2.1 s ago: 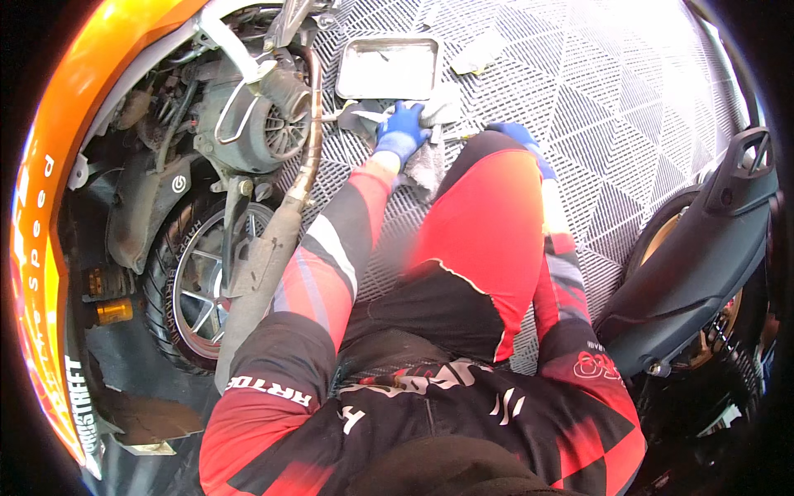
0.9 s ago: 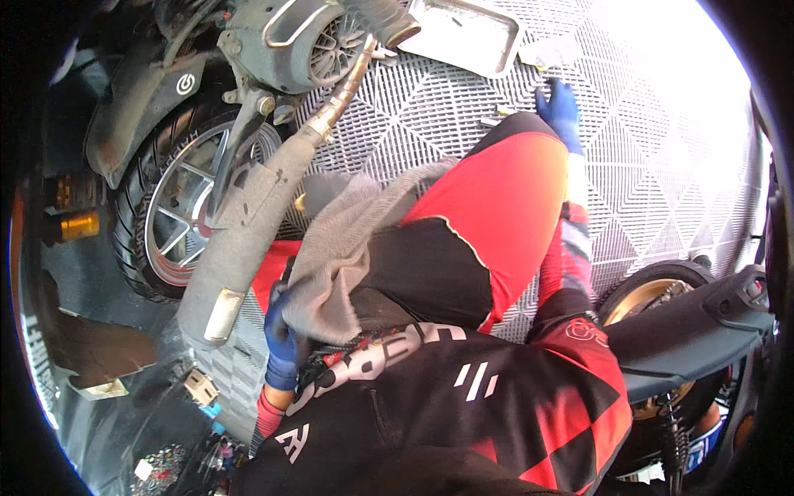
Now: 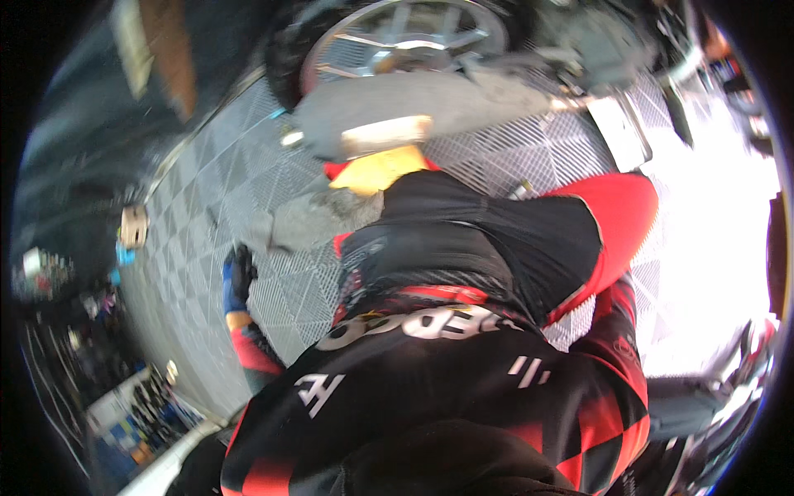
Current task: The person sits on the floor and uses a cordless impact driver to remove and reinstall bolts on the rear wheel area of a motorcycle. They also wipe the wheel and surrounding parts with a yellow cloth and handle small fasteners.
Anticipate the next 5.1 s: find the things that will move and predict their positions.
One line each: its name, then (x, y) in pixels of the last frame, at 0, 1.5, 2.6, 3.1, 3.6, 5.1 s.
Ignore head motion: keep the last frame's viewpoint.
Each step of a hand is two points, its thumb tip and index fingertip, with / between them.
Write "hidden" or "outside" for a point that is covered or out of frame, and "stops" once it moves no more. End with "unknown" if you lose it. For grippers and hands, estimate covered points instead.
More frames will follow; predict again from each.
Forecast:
metal tray: (620, 131) (522, 158) (294, 153) (294, 153) (294, 153) hidden
gray rag: (310, 219) (284, 208) (284, 208) (284, 208) (284, 208) hidden
left hand: (236, 248)/(245, 253) (320, 239)/(327, 248) (318, 239)/(314, 233) (305, 165)/(297, 164) (331, 171)/(328, 159) (331, 150)/(324, 145)
right hand: (608, 202)/(612, 196) (519, 196)/(518, 185) (323, 209)/(327, 200) (313, 174)/(314, 173) (560, 187)/(565, 185) (537, 87)/(534, 83)

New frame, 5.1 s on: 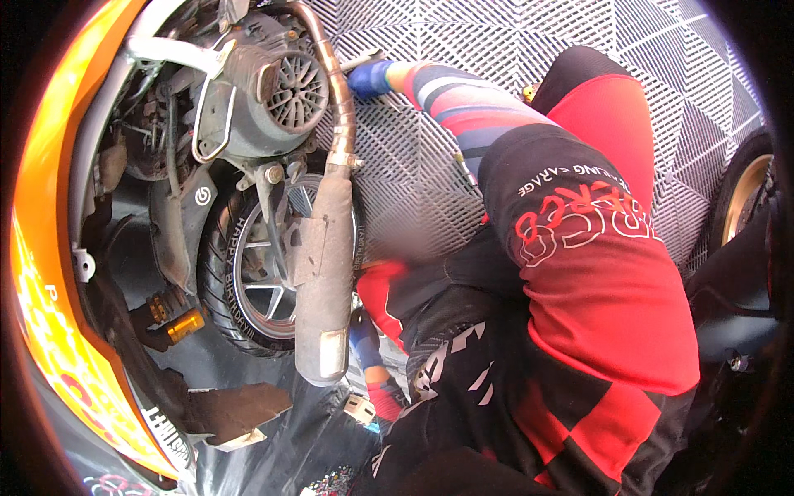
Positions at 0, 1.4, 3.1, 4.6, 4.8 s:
yellow and gray work glove: (530, 93) (530, 93) (530, 93) (439, 123) (409, 222)
left hand: (368, 311)/(364, 308) (396, 106)/(393, 117) (369, 110)/(362, 105) (451, 222)/(401, 181) (398, 273)/(388, 257)
right hand: (360, 89)/(357, 87) outside outside (434, 150)/(444, 127) (411, 244)/(412, 218)

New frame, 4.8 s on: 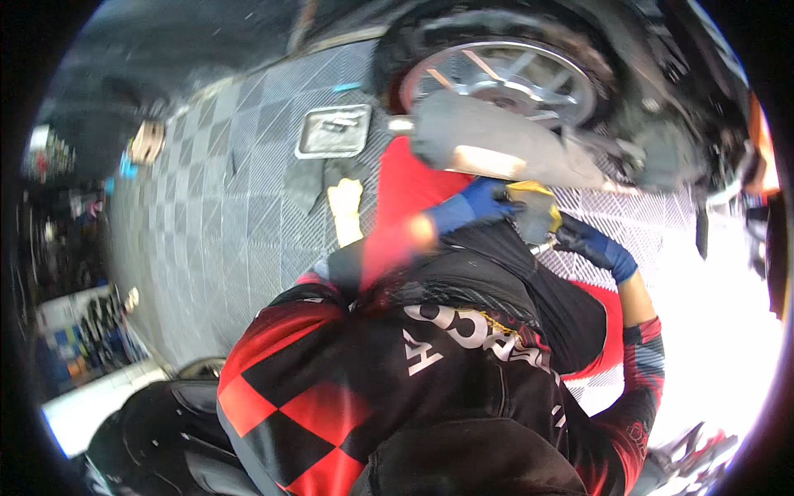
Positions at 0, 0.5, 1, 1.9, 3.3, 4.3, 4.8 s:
yellow and gray work glove: (346, 208) (348, 210) (342, 229) (369, 194) (309, 130) stops
yellow and gray work glove: (533, 211) (541, 203) (528, 202) (389, 231) hidden hidden hidden
deep socket with yellow-green band: (542, 247) (542, 247) (542, 247) (542, 247) (510, 222) hidden hidden
left hand: (519, 214)/(522, 199) (347, 199)/(332, 197) (331, 228)/(334, 222) (342, 215)/(362, 189) (379, 181)/(392, 182) (357, 121)/(351, 112) (349, 107)/(348, 105)
right hand: (561, 235)/(553, 223) (551, 235)/(556, 228) (518, 224)/(520, 205) (382, 219)/(369, 183) (510, 205)/(508, 216) (575, 364)/(566, 367) (561, 355)/(553, 357)

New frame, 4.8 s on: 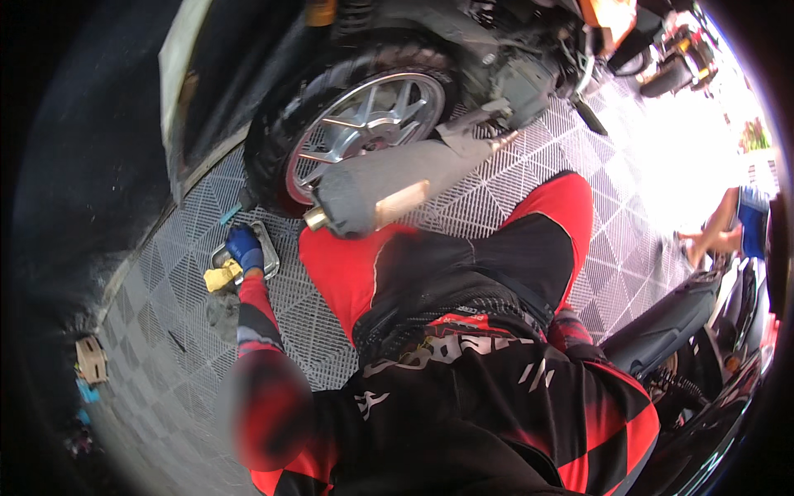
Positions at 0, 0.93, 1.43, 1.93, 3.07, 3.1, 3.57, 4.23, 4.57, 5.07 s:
yellow cordless impact driver: hidden (615, 229) (520, 243) (506, 218) (535, 182) stops
deep socket with yellow-green band: hidden (559, 156) (526, 155) (607, 164) (541, 124) stops
gray exhaust muffler: (391, 184) (391, 184) (391, 184) hidden (348, 190) (347, 190) (339, 195) (325, 200) (320, 201) (313, 202)
left hand: (246, 231)/(244, 230) (507, 107)/(507, 101) (478, 135)/(474, 104) (509, 102)/(493, 100) (326, 221)/(278, 211) (324, 220)/(282, 209) (316, 219)/(293, 207) (319, 221)/(276, 208) (304, 220)/(273, 201) (300, 221)/(265, 206)
right hand: (556, 298)/(551, 305) (596, 221)/(608, 198) (503, 235)/(497, 198) (493, 234)/(488, 201) (539, 179)/(530, 160) (535, 179)/(529, 159) (526, 180)/(523, 155) (531, 179)/(529, 157) (533, 177)/(531, 156) (536, 176)/(533, 151)

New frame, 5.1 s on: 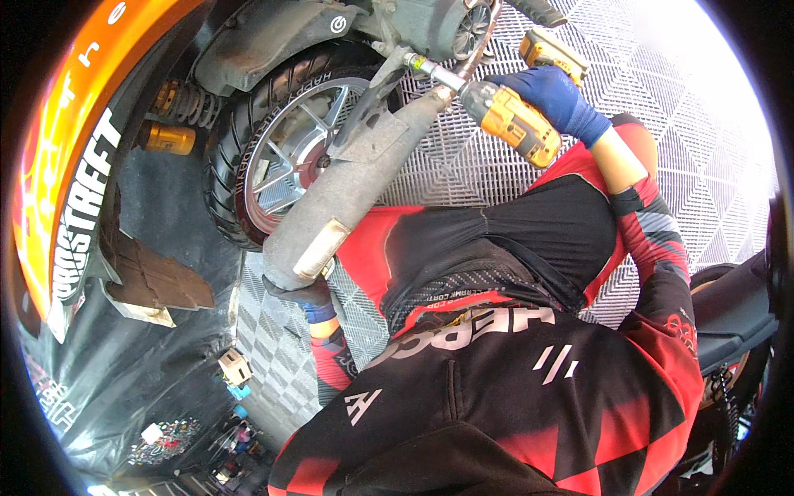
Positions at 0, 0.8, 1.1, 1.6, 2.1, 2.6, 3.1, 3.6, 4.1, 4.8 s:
yellow cordless impact driver: (512, 122) (516, 119) (518, 106) (515, 117) (513, 109) (512, 116) (511, 116) (535, 221) (345, 395) (479, 169)
gray exhaust muffler: (345, 192) (334, 181) (335, 179) (341, 178) (380, 123) stops
left hand: (285, 274)/(266, 266) (288, 276)/(265, 259) (266, 281)/(266, 251) (258, 265)/(264, 243) (389, 35)/(382, 35) (392, 35)/(366, 43) (391, 42)/(373, 37) (507, 234)/(496, 170) (374, 309)/(345, 295) (321, 255)/(316, 255)
right hand: (515, 106)/(492, 77) (514, 97)/(488, 71) (512, 97)/(490, 70) (520, 89)/(491, 67) (515, 97)/(492, 68) (518, 88)/(491, 66) (520, 86)/(490, 66) (555, 193)/(537, 152) (413, 358)/(372, 323) (500, 166)/(493, 155)

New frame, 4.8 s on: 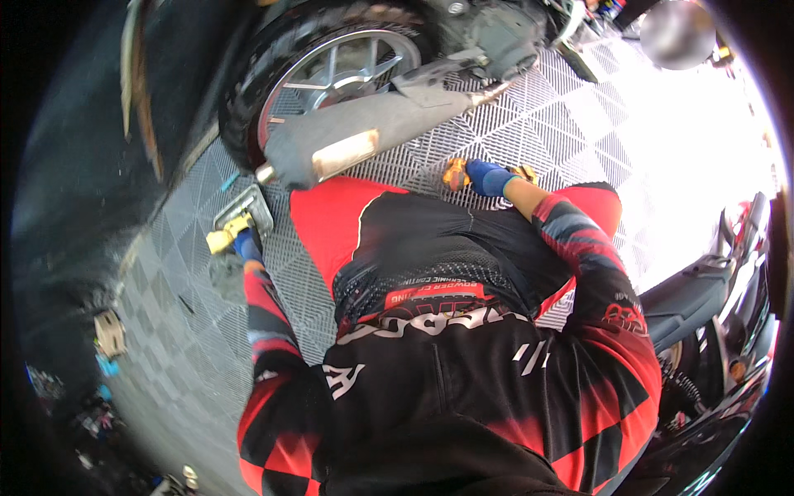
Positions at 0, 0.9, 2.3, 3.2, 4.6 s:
left hand: (253, 222)/(245, 221) (290, 268)/(293, 273) (225, 187)/(223, 186) (256, 160)/(259, 167) (247, 164)/(261, 158)
right hand: (476, 183)/(471, 173) (474, 163)/(471, 154) (488, 184)/(481, 175) (488, 111)/(474, 119) (595, 64)/(582, 73)

